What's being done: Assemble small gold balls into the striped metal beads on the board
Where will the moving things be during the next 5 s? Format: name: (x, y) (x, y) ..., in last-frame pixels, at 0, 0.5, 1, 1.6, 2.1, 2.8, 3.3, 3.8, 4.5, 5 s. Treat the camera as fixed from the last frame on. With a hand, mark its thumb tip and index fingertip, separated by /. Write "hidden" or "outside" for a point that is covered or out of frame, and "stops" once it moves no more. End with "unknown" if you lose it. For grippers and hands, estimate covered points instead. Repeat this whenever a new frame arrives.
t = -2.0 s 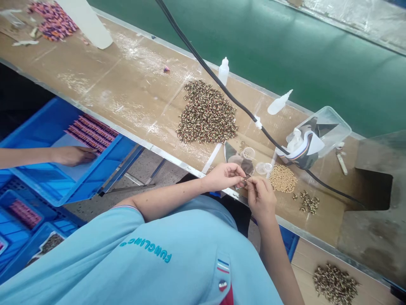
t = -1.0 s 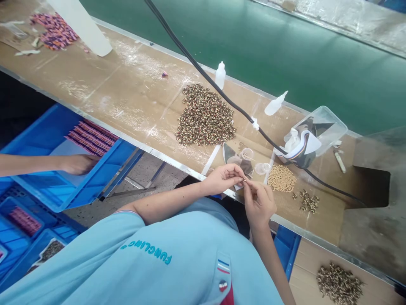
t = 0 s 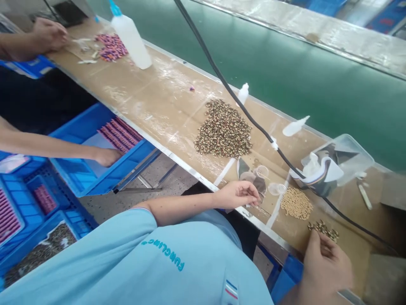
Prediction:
striped metal bead: hidden hidden hidden hidden hidden (243, 171) (247, 175) stops
thin applicator stick: hidden hidden hidden hidden hidden (259, 192) (260, 178) stops
left hand: (262, 202)/(255, 198) (230, 163)/(233, 165) (228, 157)/(229, 159) (223, 159)/(226, 159) (223, 150)/(224, 154) (244, 172)/(241, 170) (247, 174)/(246, 173) (253, 175)/(249, 173) stops
right hand: (314, 229)/(316, 231) (300, 217)/(301, 217) (296, 212)/(296, 213) (294, 212)/(293, 213) (289, 209)/(289, 211) (268, 192)/(268, 191) (267, 181)/(268, 177) (267, 176)/(265, 178) (267, 176)/(265, 179) (269, 177)/(268, 180)

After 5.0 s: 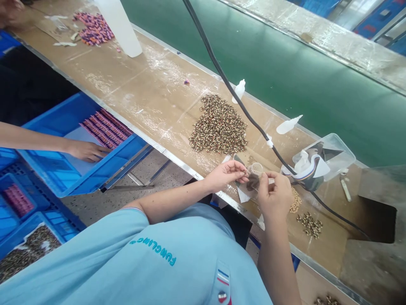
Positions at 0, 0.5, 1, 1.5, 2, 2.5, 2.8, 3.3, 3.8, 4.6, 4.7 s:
thin applicator stick: (256, 173) (256, 177) (255, 177) (255, 178) (258, 174) (257, 174) (268, 181) (256, 178) stops
right hand: (264, 174)/(263, 177) (266, 181)/(263, 183) (264, 180)/(262, 182) (264, 181)/(262, 183) (269, 176)/(267, 178) (265, 173)/(263, 175) (274, 178)/(272, 181) (265, 181)/(263, 185) (264, 181)/(262, 184) (261, 177)/(260, 173) (263, 182)/(263, 177)

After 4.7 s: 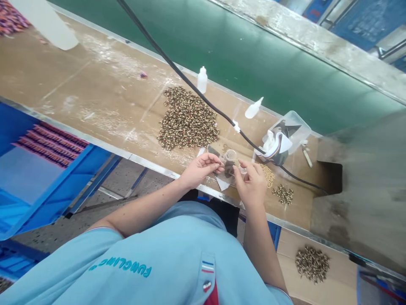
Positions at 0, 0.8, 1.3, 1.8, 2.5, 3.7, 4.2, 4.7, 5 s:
striped metal bead: (221, 164) (221, 166) (222, 167) (230, 177) stops
thin applicator stick: (231, 162) (254, 186) (253, 185) (243, 181) (234, 177) (235, 179) stops
left hand: (222, 166)/(218, 163) (223, 167)/(220, 164) (224, 168)/(220, 165) (234, 177)/(229, 175) (231, 176)/(228, 175) (232, 181)/(229, 178) (233, 179)/(228, 176) (234, 182)/(229, 178) (233, 183)/(228, 178)
right hand: (236, 167)/(237, 162) (258, 190)/(255, 190) (256, 188)/(255, 190) (248, 184)/(247, 184) (236, 178)/(235, 180) (236, 181)/(235, 181) (236, 182)/(235, 183) (234, 182)/(231, 184) (234, 184)/(231, 185)

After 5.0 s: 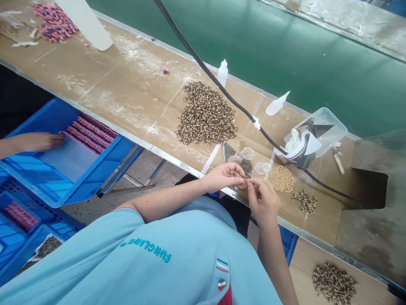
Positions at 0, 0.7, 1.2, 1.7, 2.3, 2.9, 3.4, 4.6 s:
left hand: (249, 182)/(244, 177) (250, 183)/(244, 179) (250, 182)/(243, 178) (249, 185)/(244, 179) (249, 185)/(242, 181) (249, 186)/(245, 180) (250, 185)/(247, 181) (209, 143)/(212, 146)
right hand: (250, 183)/(246, 184) (250, 184)/(246, 184) (247, 189)/(244, 180) (248, 187)/(246, 182) (249, 188)/(246, 185) (255, 189)/(253, 188) (305, 202)/(306, 199) (272, 188)/(274, 188)

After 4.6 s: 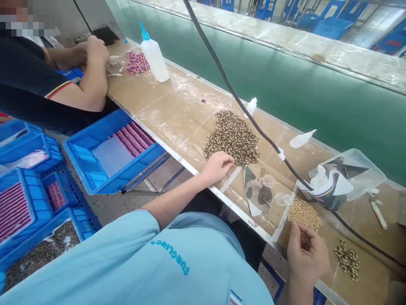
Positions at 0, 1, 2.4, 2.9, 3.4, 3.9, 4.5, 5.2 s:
striped metal bead: hidden (249, 177) (257, 186) stops
thin applicator stick: hidden (286, 202) (268, 185) (268, 189) (267, 189) (267, 191) (278, 190) (269, 185)
left hand: (232, 164)/(234, 167) (250, 179)/(250, 178) (259, 186)/(254, 185) stops
right hand: (294, 224)/(296, 225) (292, 208)/(291, 207) (275, 184)/(276, 188) (278, 192)/(278, 195) (276, 191)/(276, 194) (275, 191)/(277, 195) (286, 191)/(286, 195) (276, 184)/(277, 188)

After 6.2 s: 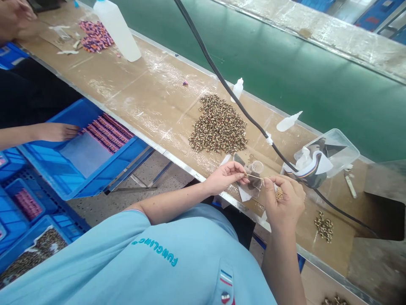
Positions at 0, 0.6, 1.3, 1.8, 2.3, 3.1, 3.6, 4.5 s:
striped metal bead: (246, 175) (247, 177) (247, 179) (248, 179) (250, 189) stops
thin applicator stick: (256, 177) (277, 187) (280, 205) (276, 200) (275, 200) (257, 189) stops
left hand: (247, 174)/(243, 173) (249, 177)/(244, 174) (250, 180)/(244, 176) (250, 181)/(245, 177) (253, 189)/(247, 186) (257, 187)/(250, 184) (255, 189)/(250, 186) (253, 190)/(250, 187)
right hand: (268, 179)/(267, 181) (283, 191)/(280, 192) (284, 209)/(280, 208) (280, 205)/(276, 203) (277, 203)/(274, 204) (258, 192)/(255, 191) (256, 193)/(253, 190) (255, 193)/(253, 192)

